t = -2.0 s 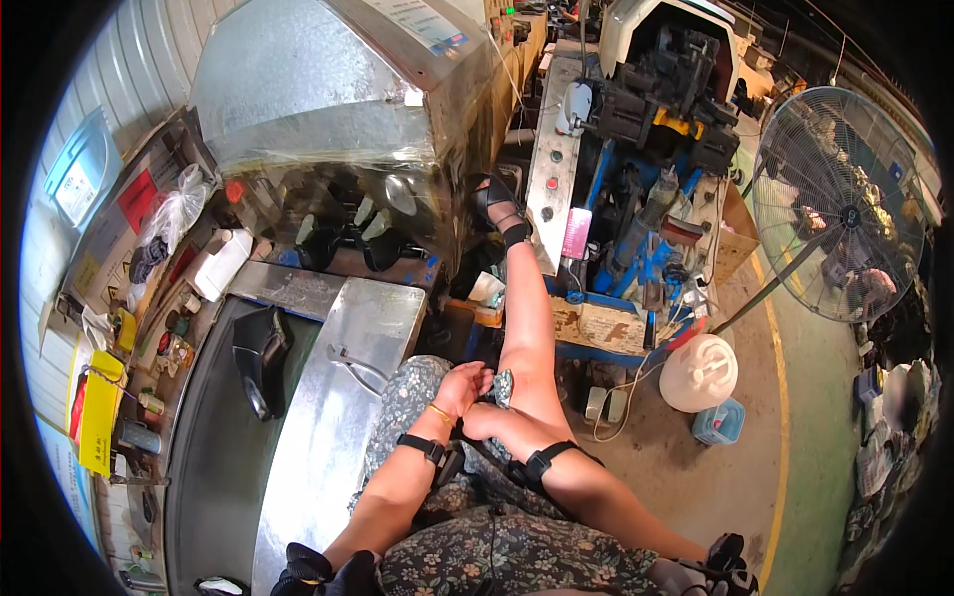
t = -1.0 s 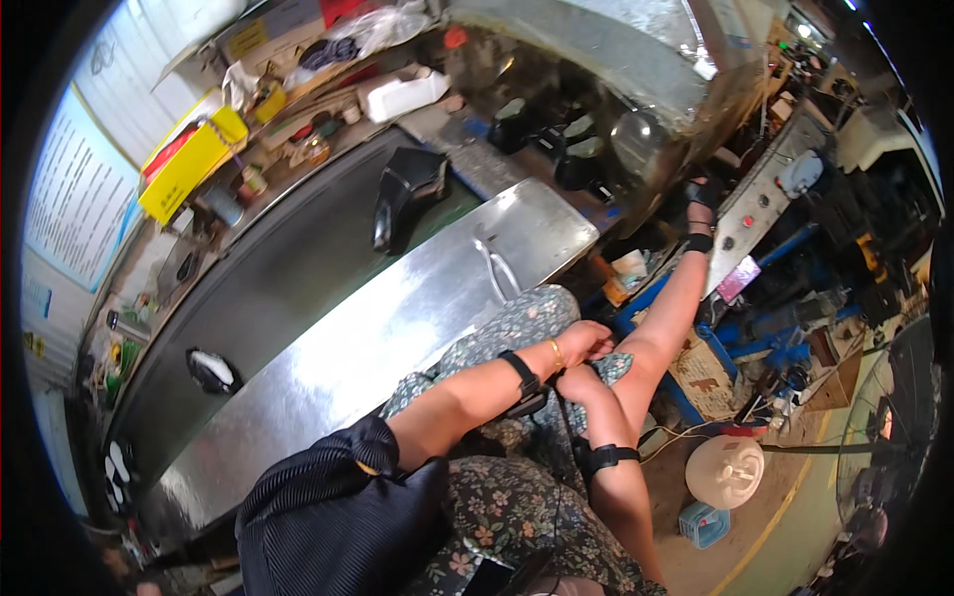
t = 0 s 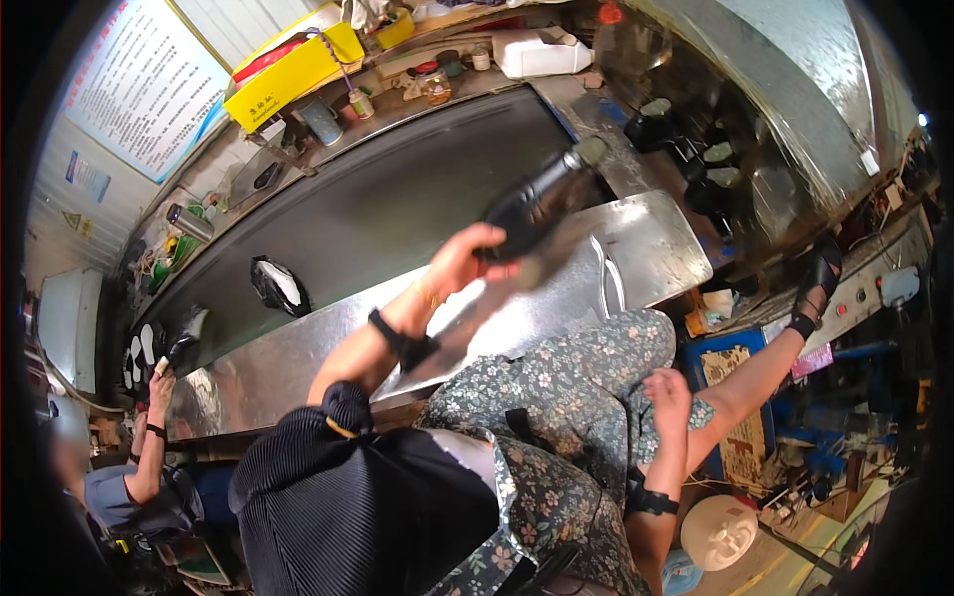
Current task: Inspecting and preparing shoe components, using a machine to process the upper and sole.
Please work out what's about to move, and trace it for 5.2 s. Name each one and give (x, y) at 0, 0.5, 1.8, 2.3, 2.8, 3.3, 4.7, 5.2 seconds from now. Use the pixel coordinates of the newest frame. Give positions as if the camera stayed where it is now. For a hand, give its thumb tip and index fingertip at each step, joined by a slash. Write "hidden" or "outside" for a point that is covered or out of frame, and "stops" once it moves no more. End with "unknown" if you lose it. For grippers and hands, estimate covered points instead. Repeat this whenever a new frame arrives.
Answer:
black leather ankle boot on a last: (534, 206) (612, 375) (582, 366) (587, 379) (611, 389) (603, 414) (588, 388) (591, 395)
left hand: (498, 230)/(515, 234) (569, 401)/(563, 385) (654, 330)/(666, 308) (650, 366)/(670, 321) (666, 353)/(684, 314) (653, 370)/(657, 334) (674, 303)/(676, 328) (666, 354)/(677, 344)
right hand: (654, 378)/(653, 373) (678, 352)/(690, 332) (676, 341)/(694, 329) (671, 345)/(678, 326) (662, 397)/(654, 389) (647, 386)/(657, 385) (620, 402)/(649, 386) (683, 344)/(674, 333)

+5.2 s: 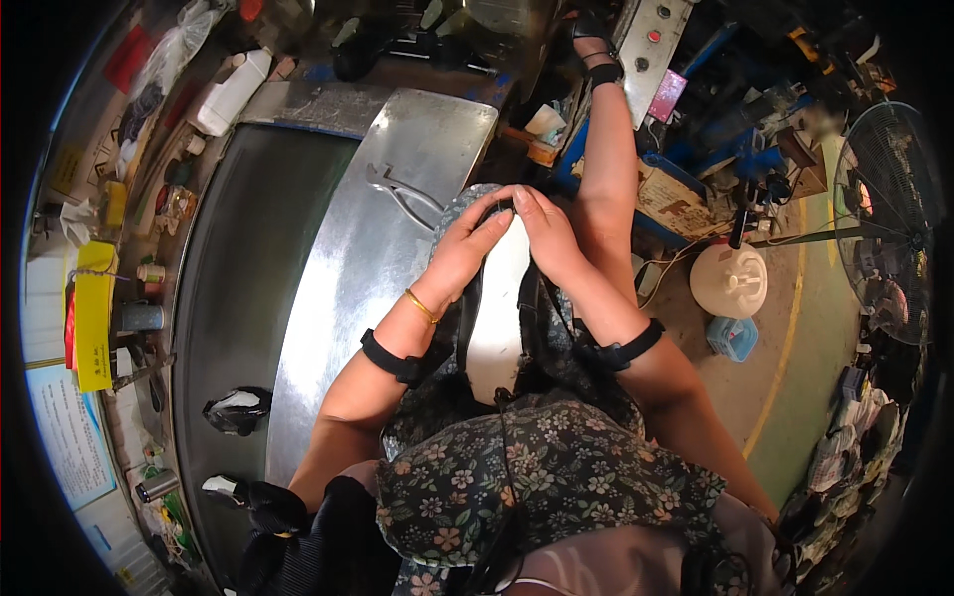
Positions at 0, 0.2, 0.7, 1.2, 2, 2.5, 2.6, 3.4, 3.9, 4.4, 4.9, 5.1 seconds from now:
black leather ankle boot on a last: (499, 298) (501, 301) (435, 304) (327, 118) hidden hidden hidden hidden hidden hidden hidden hidden
glossy black loafer with white insole: (237, 410) (237, 410) (237, 410) (237, 410) (239, 393) (239, 389) (245, 359) (575, 352) (592, 374) (499, 312) (493, 311) (492, 305)
left hand: (508, 217)/(515, 198) (521, 226)/(516, 194) (429, 163)/(459, 192) (277, 87)/(271, 56) (296, 159)/(278, 156) (226, 368)/(237, 372) (240, 353)/(240, 358) (545, 313)/(557, 293) (556, 366)/(564, 317) (499, 267)/(489, 232) (495, 260)/(489, 229) (451, 229)/(475, 217)
right hand: (516, 194)/(503, 191) (524, 211)/(508, 190) (455, 343)/(422, 255) (550, 226)/(542, 214) (529, 258)/(522, 242) (528, 250)/(524, 235) (535, 249)/(529, 236) (556, 410)/(564, 323) (564, 442)/(580, 355) (550, 255)/(512, 285) (501, 282)/(519, 286) (509, 288)/(515, 268)

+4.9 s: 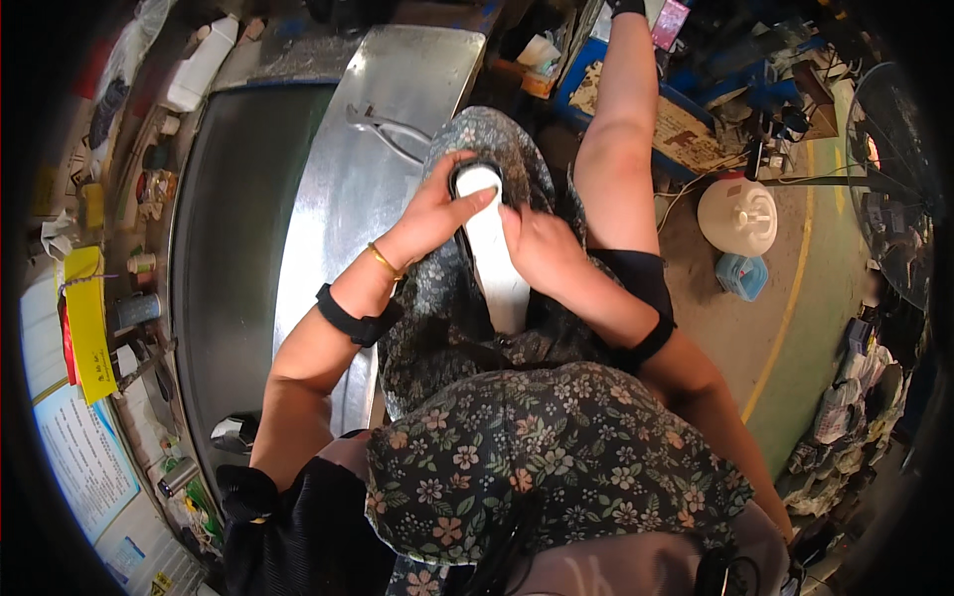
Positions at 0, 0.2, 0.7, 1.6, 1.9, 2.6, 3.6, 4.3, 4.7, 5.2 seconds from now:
glossy black loafer with white insole: (493, 250) (493, 245) (476, 237) (495, 246) (493, 246) (464, 244) (574, 188) (835, 49) (843, 43) (843, 26)
left hand: (490, 193)/(481, 160) (438, 163)/(465, 150) (469, 231)/(427, 198) (483, 206)/(446, 155) (442, 183)/(449, 156) (391, 239)/(429, 206) (589, 278)/(626, 240) (510, 239)/(508, 218) (502, 238)/(504, 221) (509, 237)/(511, 218)
right hand: (498, 218)/(520, 221) (507, 223)/(513, 202) (485, 223)/(505, 196) (473, 169)/(473, 155) (502, 214)/(502, 184) (479, 211)/(478, 180) (627, 167)/(571, 164) (817, 38)/(827, 33) (805, 55)/(828, 41) (799, 27)/(817, 16)

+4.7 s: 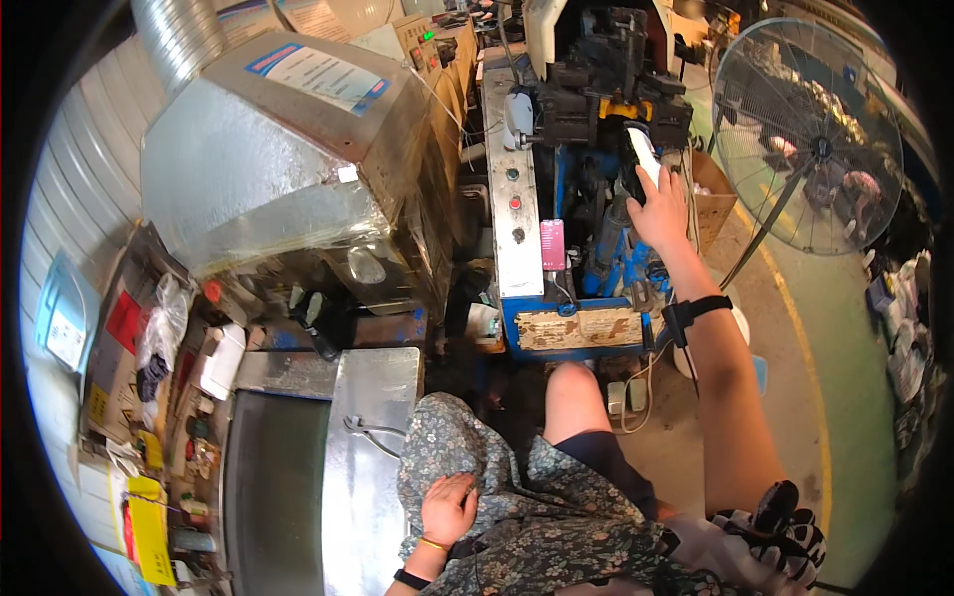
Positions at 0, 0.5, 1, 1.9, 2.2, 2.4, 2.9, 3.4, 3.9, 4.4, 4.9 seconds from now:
glossy black loafer with white insole: (642, 161) (630, 143) (630, 124) hidden hidden hidden hidden hidden hidden hidden hidden
glossy black loafer with white insole: hidden hidden hidden outside (288, 534) (315, 499) (465, 515) (472, 506) (451, 504) (458, 498) (423, 500)
left hand: (473, 493)/(471, 481) (479, 491)/(476, 478) (480, 487)/(477, 475) (300, 583)/outside (292, 551)/(298, 536) (308, 522)/(308, 482) (460, 453)/(485, 453) (453, 474)/(445, 451) (439, 459)/(436, 444) (437, 447)/(439, 430) (411, 466)/(404, 478)
right hand: (633, 201)/(641, 166) (619, 177)/(626, 146) (622, 154)/(627, 125) (570, 384)/(565, 374) (501, 406)/(489, 397) (394, 491)/(358, 455) (490, 514)/(465, 476) (478, 491)/(471, 461) (469, 461)/(475, 475) (472, 475)/(472, 447) (433, 485)/(449, 446)

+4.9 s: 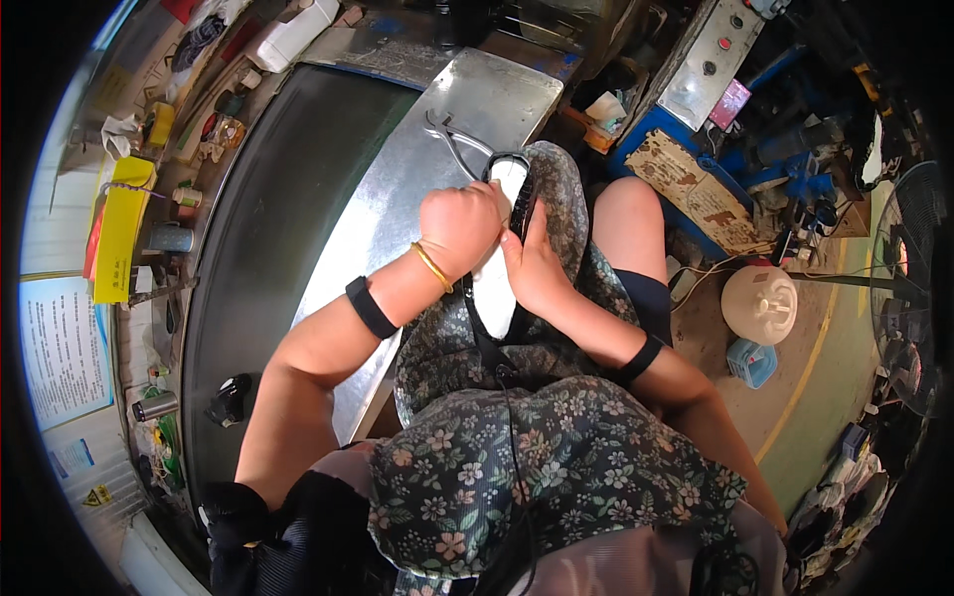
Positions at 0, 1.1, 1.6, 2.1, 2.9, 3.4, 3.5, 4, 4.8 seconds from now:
glossy black loafer with white insole: hidden (875, 138) (553, 235) (546, 279) (511, 183) (874, 133) (880, 135) (873, 136) (868, 120)
glossy black loafer with white insole: (499, 246) (418, 205) (415, 208) (411, 189) (512, 34) stops
left hand: (491, 200)/(474, 210) (433, 277)/(405, 233) (527, 169)/(545, 170) (440, 223)/(418, 194) (480, 184)/(476, 166) (524, 265)/(529, 248) (516, 260)/(520, 249) (526, 257)/(529, 246) (518, 256)/(523, 245)
right hand: (503, 235)/(544, 201) (853, 149)/(880, 147) (621, 303)/(647, 211) (612, 295)/(612, 273) (526, 217)/(532, 161) (866, 174)/(884, 143) (872, 167)/(884, 139) (865, 167)/(879, 146) (845, 139)/(861, 122)

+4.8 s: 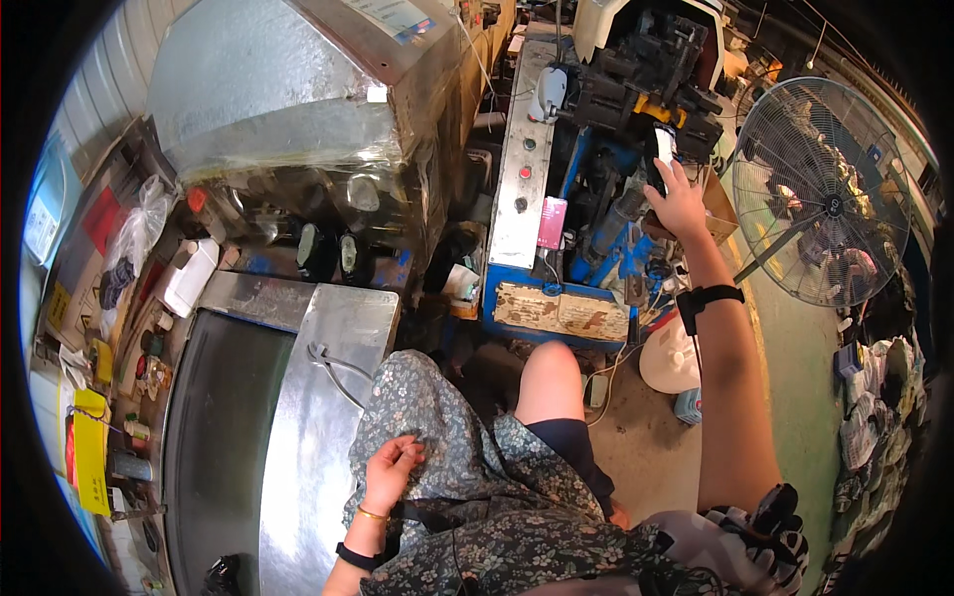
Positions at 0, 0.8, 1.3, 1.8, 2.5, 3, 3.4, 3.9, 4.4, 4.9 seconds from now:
glossy black loafer with white insole: (224, 575) (224, 575) (222, 567) (237, 536) (386, 467) (389, 461) (401, 457) (409, 450) (397, 445) (380, 455)
left hand: (413, 449)/(415, 439) (408, 448)/(414, 436) (238, 550)/(234, 550) (231, 530)/(234, 527) (402, 359)/(419, 367) (404, 395)/(398, 377) (403, 399)/(395, 382) (408, 400)/(408, 384) (382, 407)/(386, 418) (397, 447)/(370, 429)
right hand: (648, 189)/(657, 160) (663, 132)/(664, 121) unknown

